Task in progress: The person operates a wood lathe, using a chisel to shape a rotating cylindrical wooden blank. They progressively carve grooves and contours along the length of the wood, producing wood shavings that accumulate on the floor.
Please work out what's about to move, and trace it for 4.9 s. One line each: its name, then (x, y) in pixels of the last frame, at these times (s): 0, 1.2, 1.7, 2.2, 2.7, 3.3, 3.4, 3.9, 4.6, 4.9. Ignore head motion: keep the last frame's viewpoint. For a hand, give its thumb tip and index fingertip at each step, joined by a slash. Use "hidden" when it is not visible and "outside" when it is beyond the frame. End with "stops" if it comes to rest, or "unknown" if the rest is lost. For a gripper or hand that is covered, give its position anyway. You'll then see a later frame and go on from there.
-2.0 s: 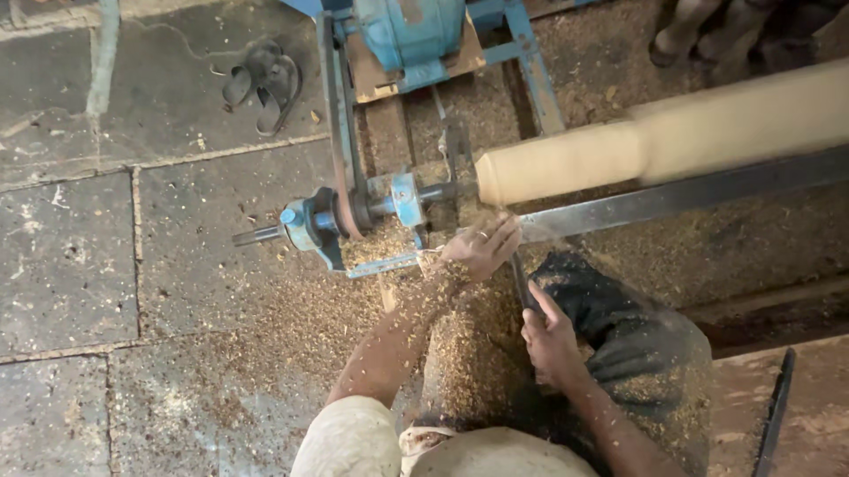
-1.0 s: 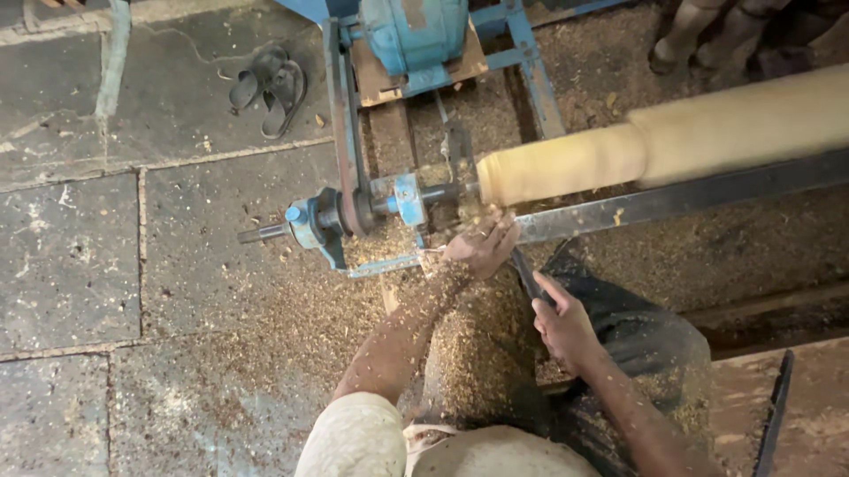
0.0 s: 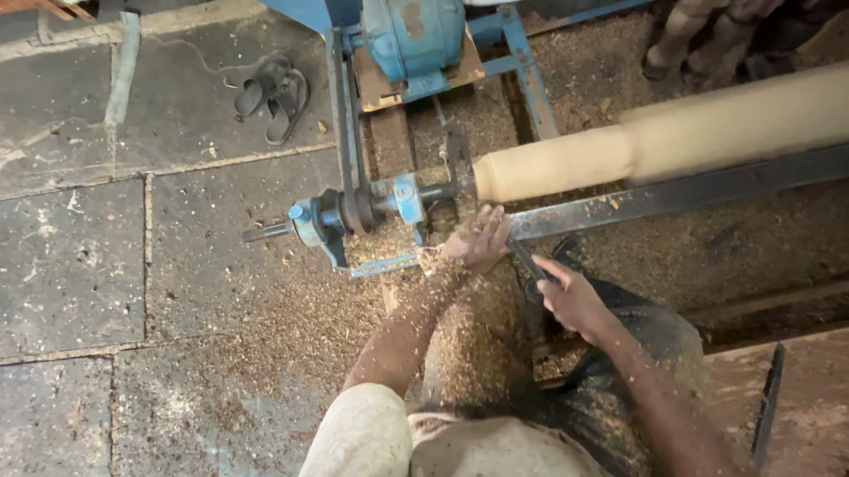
dark metal turning chisel: (533, 269) (522, 268) (524, 273) (525, 273) (528, 271) (533, 266) (535, 267) (583, 280) (518, 283) (516, 277)
left hand: (509, 246)/(504, 218) (511, 226)/(514, 213) (503, 239)/(512, 223) (505, 241)/(510, 219) (502, 236)/(508, 215) (508, 243)/(503, 217) (507, 245)/(502, 217) (398, 306)/(388, 288) (504, 247)/(520, 227) (501, 248)/(519, 227)
right hand: (541, 285)/(534, 260) (527, 300)/(528, 275) (528, 299)/(528, 275) (529, 296)/(528, 271) (535, 291)/(532, 268) (542, 289)/(535, 264) (542, 287)/(534, 262) (571, 306)/(585, 281) (515, 313)/(521, 289) (512, 306)/(519, 283)

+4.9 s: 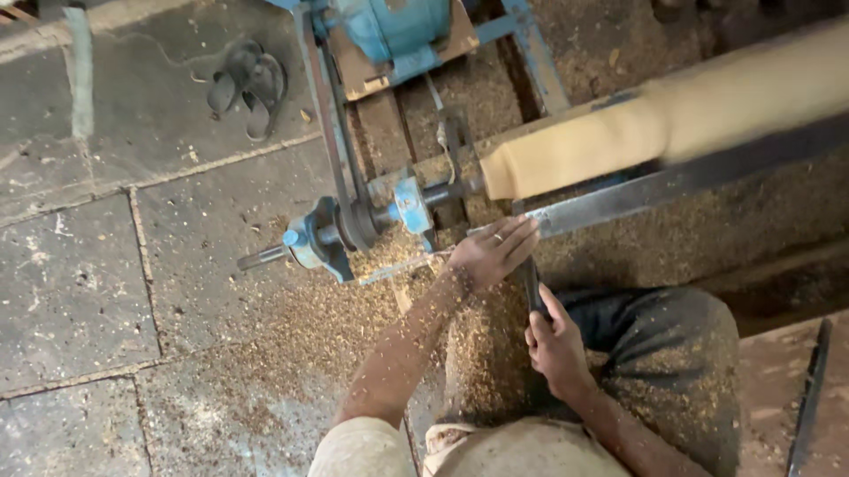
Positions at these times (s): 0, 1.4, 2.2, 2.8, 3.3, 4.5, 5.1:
dark metal turning chisel: (533, 285) (536, 283) (543, 284) (526, 288) (527, 290) (538, 284) (600, 277)
left hand: (515, 255)/(534, 232) (516, 250)/(523, 232) (517, 253)/(521, 231) (508, 262)/(525, 239) (520, 257)/(527, 237) (510, 252)/(520, 230) (486, 327)/(497, 302)
right hand: (531, 316)/(536, 287) (544, 315)/(544, 282) (553, 309)/(550, 278) (524, 324)/(531, 293) (526, 322)/(533, 290) (546, 309)/(541, 277) (591, 319)/(603, 287)

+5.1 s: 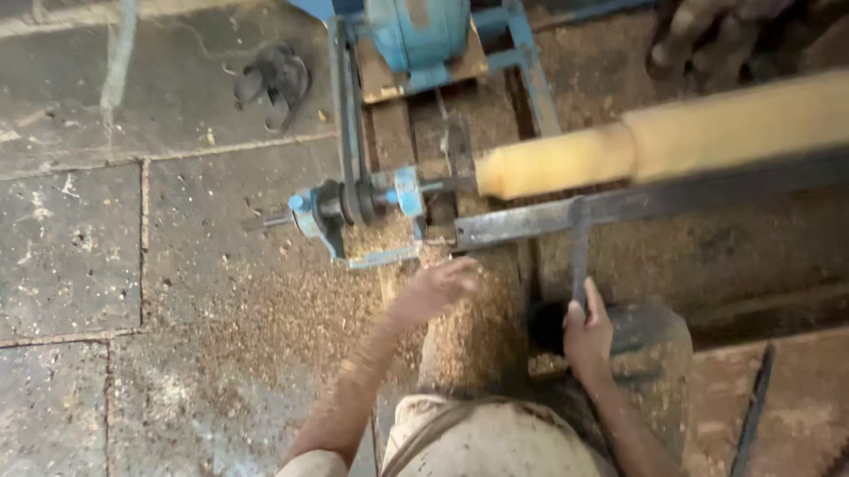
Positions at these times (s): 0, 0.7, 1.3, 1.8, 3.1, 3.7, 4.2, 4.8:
dark metal turning chisel: (580, 269) (542, 273) (534, 273) (533, 271) (537, 270) stops
left hand: (472, 294)/(485, 278) (548, 298)/(537, 317) (512, 241)/(530, 219) (517, 235)/(529, 213) (510, 236)/(529, 215) (517, 236)/(532, 213) (518, 235)/(532, 214) (518, 235)/(540, 212)
right hand: (568, 306)/(582, 280) (543, 317)/(539, 304) (537, 303)/(537, 274) (535, 301)/(536, 273) (541, 293)/(542, 266) stops

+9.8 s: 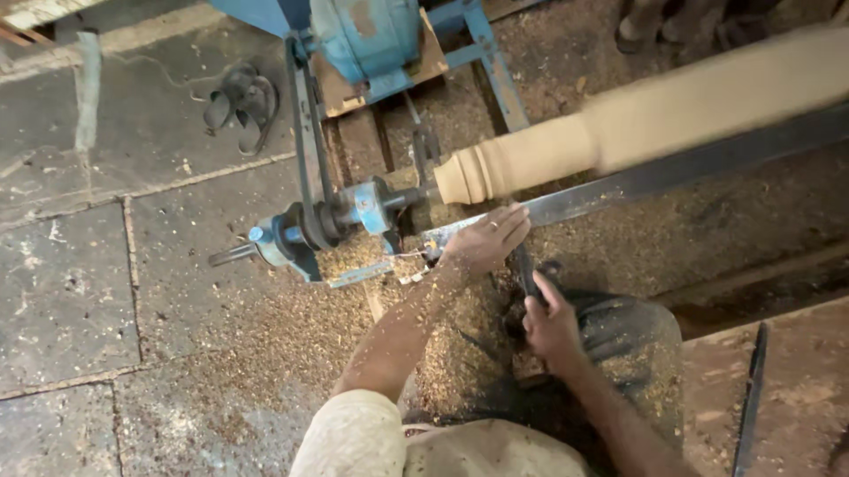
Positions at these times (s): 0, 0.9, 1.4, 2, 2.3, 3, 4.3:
dark metal turning chisel: (527, 277) (524, 274) (542, 256) (519, 280) (530, 277) (571, 262) (600, 250)
left hand: (506, 242)/(526, 218) (508, 240)/(523, 217) (509, 234)/(521, 211) (506, 244)/(527, 217) (507, 239)/(527, 217) (443, 319)/(443, 308) (556, 220)/(585, 192)
right hand: (525, 299)/(529, 273) (523, 298)/(526, 271) (558, 286)/(551, 261) (514, 297)/(522, 272) (527, 295)/(530, 269) (561, 295)/(562, 269) (610, 287)/(606, 254)

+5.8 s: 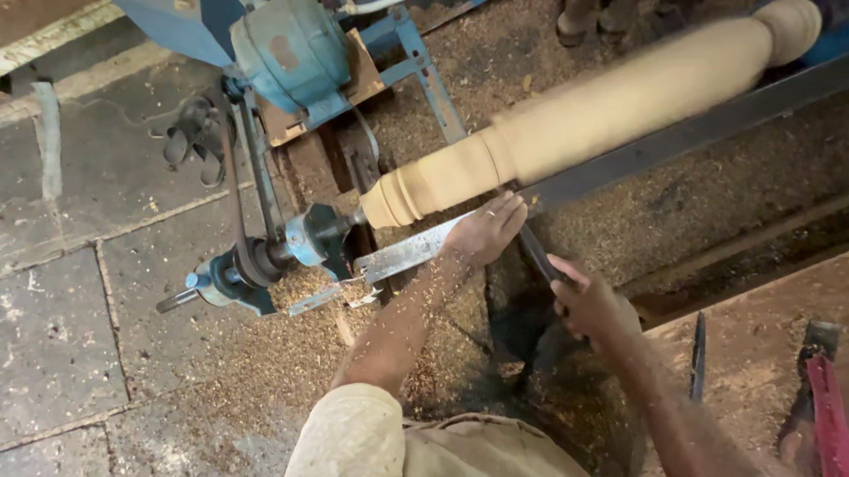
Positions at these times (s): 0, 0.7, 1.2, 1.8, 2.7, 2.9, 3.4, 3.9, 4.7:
dark metal turning chisel: (540, 258) (545, 254) (533, 264) (544, 257) (543, 256) (541, 254) (531, 263) (522, 260) (525, 259)
right hand: (553, 285)/(548, 257) (567, 278)/(556, 254) (541, 284)/(534, 263) (565, 286)/(556, 262) (560, 280)/(554, 257) (560, 278)/(550, 255) (541, 284)/(536, 264) (528, 287)/(525, 263) (530, 283)/(529, 255)

